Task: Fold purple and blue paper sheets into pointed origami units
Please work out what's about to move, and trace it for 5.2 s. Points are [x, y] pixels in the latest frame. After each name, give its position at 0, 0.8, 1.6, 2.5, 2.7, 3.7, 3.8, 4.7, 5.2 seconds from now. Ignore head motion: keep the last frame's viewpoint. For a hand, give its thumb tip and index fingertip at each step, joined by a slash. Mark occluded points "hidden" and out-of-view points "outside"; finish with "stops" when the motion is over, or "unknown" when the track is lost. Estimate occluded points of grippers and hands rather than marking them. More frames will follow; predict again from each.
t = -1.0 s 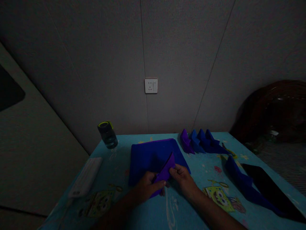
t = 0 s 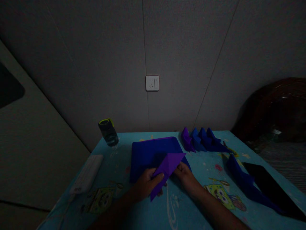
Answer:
purple paper boat: [166, 170] [168, 169] [168, 172] [167, 172] [163, 175] [153, 161] [156, 161] [234, 188] [232, 182]
left hand: [164, 173]/[165, 177] [166, 175]/[165, 186] [167, 179]/[167, 186] [168, 184]/[168, 165] [168, 184]/[168, 166] [153, 161]/[153, 153] unknown
right hand: [170, 166]/[167, 170] [179, 157]/[171, 163] [186, 155]/[186, 172] [176, 159]/[175, 178] [168, 168]/[170, 178] [155, 200]/[157, 184] [158, 195]/[159, 186] [258, 217]/[249, 209] [234, 211]/[230, 199]

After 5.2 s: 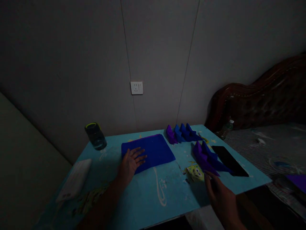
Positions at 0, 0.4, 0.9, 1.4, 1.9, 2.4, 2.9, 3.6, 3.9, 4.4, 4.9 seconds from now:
blue paper sheet: [148, 151] [148, 151] [145, 149] [146, 151] [148, 152] [150, 152] [152, 151] [154, 155] [154, 157] [153, 156] [153, 151]
left hand: [132, 148]/[140, 148] [121, 146]/[133, 145] [127, 149]/[128, 148] [126, 154]/[125, 151] [127, 154]/[125, 145] [129, 152]/[128, 149] [128, 153]/[129, 153] [121, 146]/[123, 145] [115, 146]/[121, 145] [128, 154]/[127, 149] [131, 152]/[126, 145]
right hand: [204, 177]/[202, 171] [164, 149]/[162, 147] [166, 148]/[165, 144] [182, 134]/[171, 133] [186, 134]/[172, 131] [186, 134]/[173, 131] [188, 134]/[176, 131] [173, 141]/[172, 140] [173, 147]/[173, 146] [173, 150]/[174, 147] [171, 144]/[170, 144]

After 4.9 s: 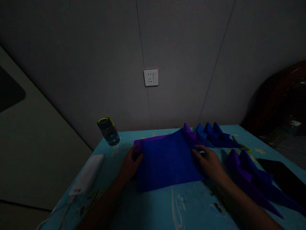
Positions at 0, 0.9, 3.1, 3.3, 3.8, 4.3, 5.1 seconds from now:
blue paper sheet: [168, 160] [159, 144] [168, 178] [171, 178] [166, 171] [162, 165] [167, 172]
left hand: [142, 153]/[138, 144] [139, 149]/[138, 146] [149, 156]/[150, 151] [146, 151]/[151, 152] [151, 159]/[146, 147] [148, 155]/[145, 146] [155, 171]/[161, 157]
right hand: [192, 149]/[191, 148] [197, 149]/[188, 145] [189, 156]/[189, 157] [190, 156]/[190, 158] [188, 151]/[183, 146] unknown

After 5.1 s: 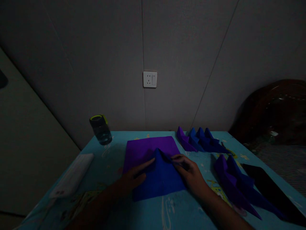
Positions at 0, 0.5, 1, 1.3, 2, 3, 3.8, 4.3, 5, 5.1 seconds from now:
blue paper sheet: [159, 175] [157, 174] [155, 179] [153, 177] [152, 174] [162, 163] [158, 158] [157, 157] stops
left hand: [148, 173]/[154, 160] [149, 169]/[154, 160] [150, 176]/[158, 168] [148, 174]/[155, 164] [144, 171]/[150, 160] [147, 181]/[152, 161] [140, 159]/[141, 154] [139, 161]/[144, 157] [136, 154]/[132, 148] [136, 155]/[134, 151]
right hand: [174, 164]/[173, 163] [169, 174]/[163, 166] [167, 177]/[162, 171] [168, 180]/[163, 172] [170, 191]/[162, 169] [175, 162]/[173, 162] [181, 155]/[184, 148] [178, 157]/[174, 152] [178, 157]/[176, 155] [178, 157]/[179, 153]

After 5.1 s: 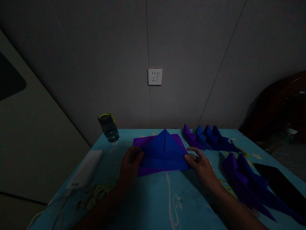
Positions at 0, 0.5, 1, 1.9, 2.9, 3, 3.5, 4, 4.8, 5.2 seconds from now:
blue paper sheet: [164, 153] [166, 154] [169, 164] [166, 160] [168, 169] [168, 168] [166, 163] [166, 153] [163, 149] [162, 149]
left hand: [143, 152]/[141, 149] [150, 157]/[150, 153] [143, 157]/[149, 152] [143, 153]/[145, 146] [147, 158]/[147, 154] [146, 158]/[146, 156] [143, 155]/[144, 152] [146, 153]/[146, 160] [145, 153]/[148, 153] [148, 159]/[147, 146]
right hand: [185, 155]/[186, 151] [189, 153]/[193, 153] [188, 155]/[186, 155] [187, 154]/[182, 149] [188, 156]/[187, 154] [188, 156]/[186, 156] [188, 157]/[183, 148] [187, 153]/[183, 154] [185, 155]/[185, 154] [185, 157]/[183, 151]

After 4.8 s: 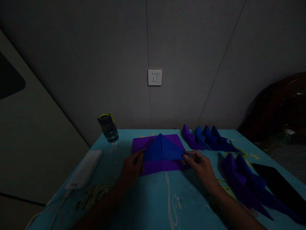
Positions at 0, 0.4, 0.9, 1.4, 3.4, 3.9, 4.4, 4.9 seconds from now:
blue paper sheet: [162, 149] [162, 149] [162, 149] [162, 148] [162, 170] [164, 165] stops
left hand: [145, 154]/[148, 153] [148, 159]/[147, 147] [146, 158]/[148, 149] [149, 159]/[151, 152] [152, 159]/[155, 152] [156, 162]/[153, 153] [157, 166]/[155, 165] [155, 169]/[154, 168]
right hand: [184, 155]/[184, 155] [184, 157]/[182, 151] [183, 160]/[181, 156] [180, 165]/[176, 159] [175, 168]/[175, 169] [181, 166]/[172, 158] [176, 164]/[172, 163] [183, 167]/[174, 163]

